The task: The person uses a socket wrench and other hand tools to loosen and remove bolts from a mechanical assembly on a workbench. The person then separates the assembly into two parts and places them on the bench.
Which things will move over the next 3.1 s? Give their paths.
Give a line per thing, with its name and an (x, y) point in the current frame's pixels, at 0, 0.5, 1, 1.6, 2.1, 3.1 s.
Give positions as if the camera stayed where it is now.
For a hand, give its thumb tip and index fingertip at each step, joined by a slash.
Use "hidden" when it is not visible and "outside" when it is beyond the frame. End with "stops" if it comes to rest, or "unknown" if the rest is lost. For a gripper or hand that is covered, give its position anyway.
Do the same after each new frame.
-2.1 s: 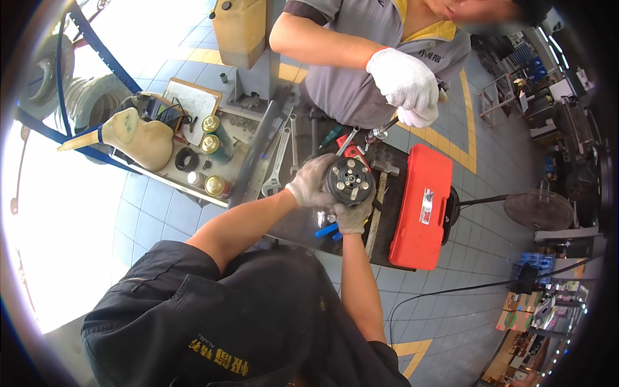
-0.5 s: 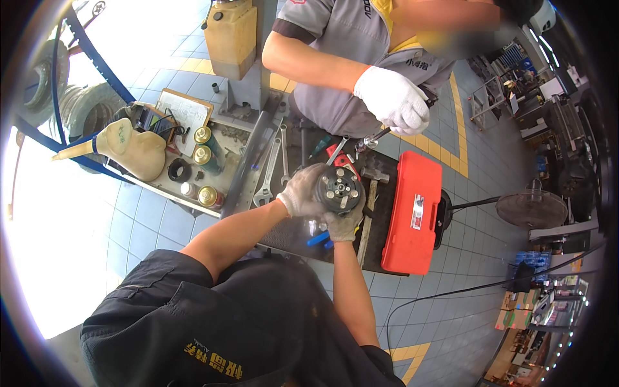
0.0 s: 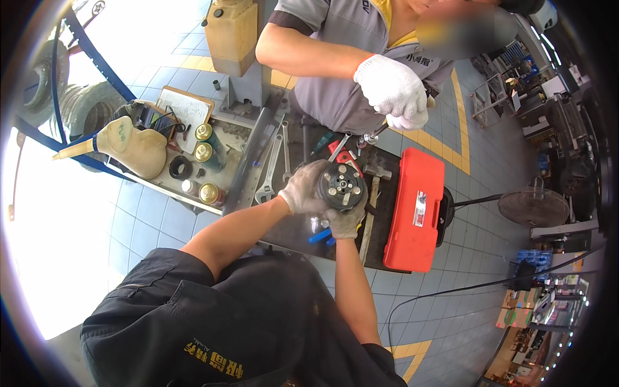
left hand: (330, 209)/(325, 161) (331, 208)/(325, 162) (325, 205)/(327, 161) (326, 205)/(327, 160) (326, 204)/(326, 160) (312, 201)/(311, 204)
right hand: (320, 203)/(360, 179) (315, 205)/(361, 180) (322, 202)/(360, 178) (320, 199)/(359, 177) (321, 200)/(359, 178) (306, 222)/(301, 211)

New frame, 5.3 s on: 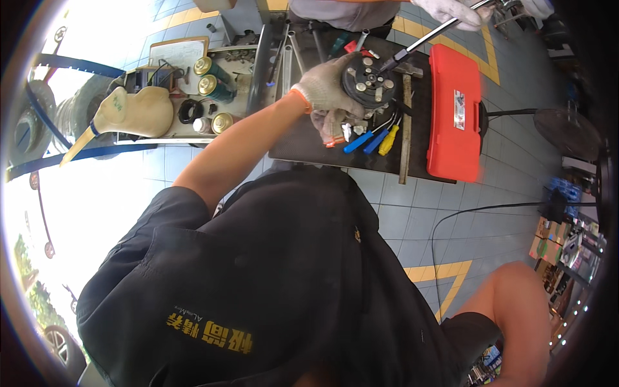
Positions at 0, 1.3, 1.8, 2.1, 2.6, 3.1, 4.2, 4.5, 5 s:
left hand: (360, 114)/(356, 56) (361, 112)/(357, 79) (359, 110)/(356, 79) (361, 112)/(360, 75) (351, 111)/(346, 60) (308, 93)/(307, 86) (411, 175)/(405, 178) (393, 183)/(403, 174) (422, 166)/(429, 158)

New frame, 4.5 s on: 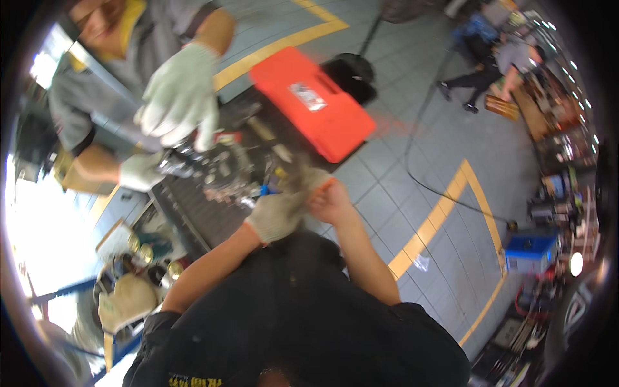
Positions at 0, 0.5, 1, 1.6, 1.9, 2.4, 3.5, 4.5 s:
long chrome socket wrench: (131, 135) (131, 135) (131, 135) (131, 135) (131, 135) (131, 135) (190, 108) (190, 106)
left hand: (305, 205)/(307, 191) (311, 172)/(313, 160) (305, 167)/(300, 162) (263, 212)/(246, 207) (217, 174)/(214, 157) (183, 164)/(202, 143) (229, 167)/(217, 145) (229, 177)/(212, 176)
right hand: (320, 174)/(319, 185) (311, 123)/(295, 114) (336, 106)/(314, 102) (270, 136)/(260, 115) (232, 179)/(231, 137) (229, 181)/(230, 136) (100, 30)/(112, 44) (95, 29)/(106, 45)

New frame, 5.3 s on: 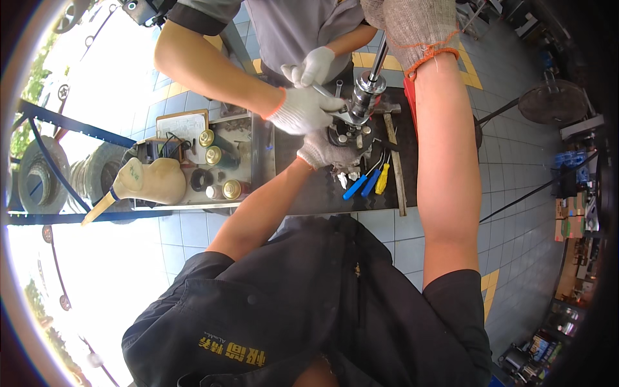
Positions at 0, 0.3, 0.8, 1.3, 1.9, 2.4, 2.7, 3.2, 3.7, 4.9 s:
left hand: (339, 106)/(358, 114) (363, 144)/(342, 115) (363, 148)/(341, 113) (367, 142)/(350, 116) (362, 145)/(341, 111) (362, 148)/(345, 112) (360, 151)/(349, 116) (354, 148)/(344, 115) (356, 150)/(346, 116) (360, 148)/(345, 114)

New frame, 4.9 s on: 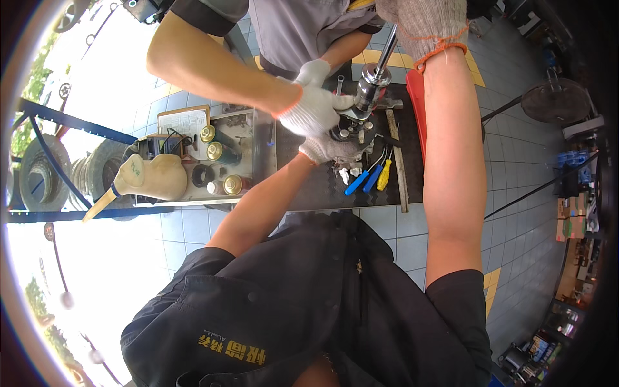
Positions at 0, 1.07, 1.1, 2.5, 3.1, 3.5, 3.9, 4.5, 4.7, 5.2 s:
long chrome socket wrench: (382, 64) (383, 64) (382, 64) (380, 64) (372, 61) (363, 65) (360, 73) (372, 77) stops
left hand: (362, 143)/(347, 110) (370, 129)/(358, 110) (370, 130)/(356, 110) (358, 114)/(360, 110) (366, 144)/(343, 106) (367, 143)/(345, 103) (365, 145)/(349, 104) (363, 146)/(346, 106) (358, 144)/(348, 110) (361, 136)/(352, 103)

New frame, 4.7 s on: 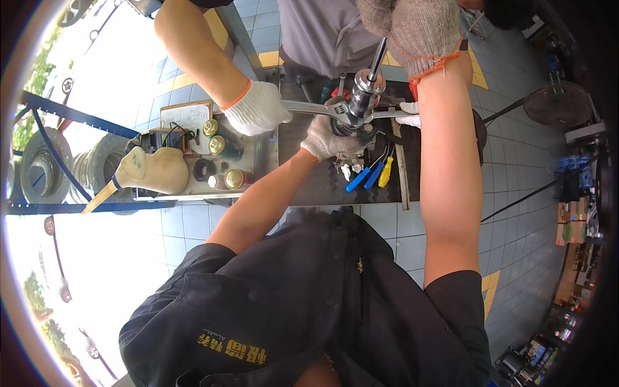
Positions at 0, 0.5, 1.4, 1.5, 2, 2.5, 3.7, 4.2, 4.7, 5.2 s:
long chrome socket wrench: (374, 69) (375, 65) (389, 70) (390, 69) (388, 66) (388, 65) (385, 72) (376, 71) (389, 69) (384, 66)
left hand: (360, 140)/(351, 107) (363, 131)/(355, 99) (365, 142)/(341, 101) (365, 141)/(342, 100) (364, 142)/(341, 101) (363, 142)/(343, 102) (350, 122)/(343, 99) (361, 133)/(355, 103) (366, 142)/(344, 102) (359, 142)/(353, 112)

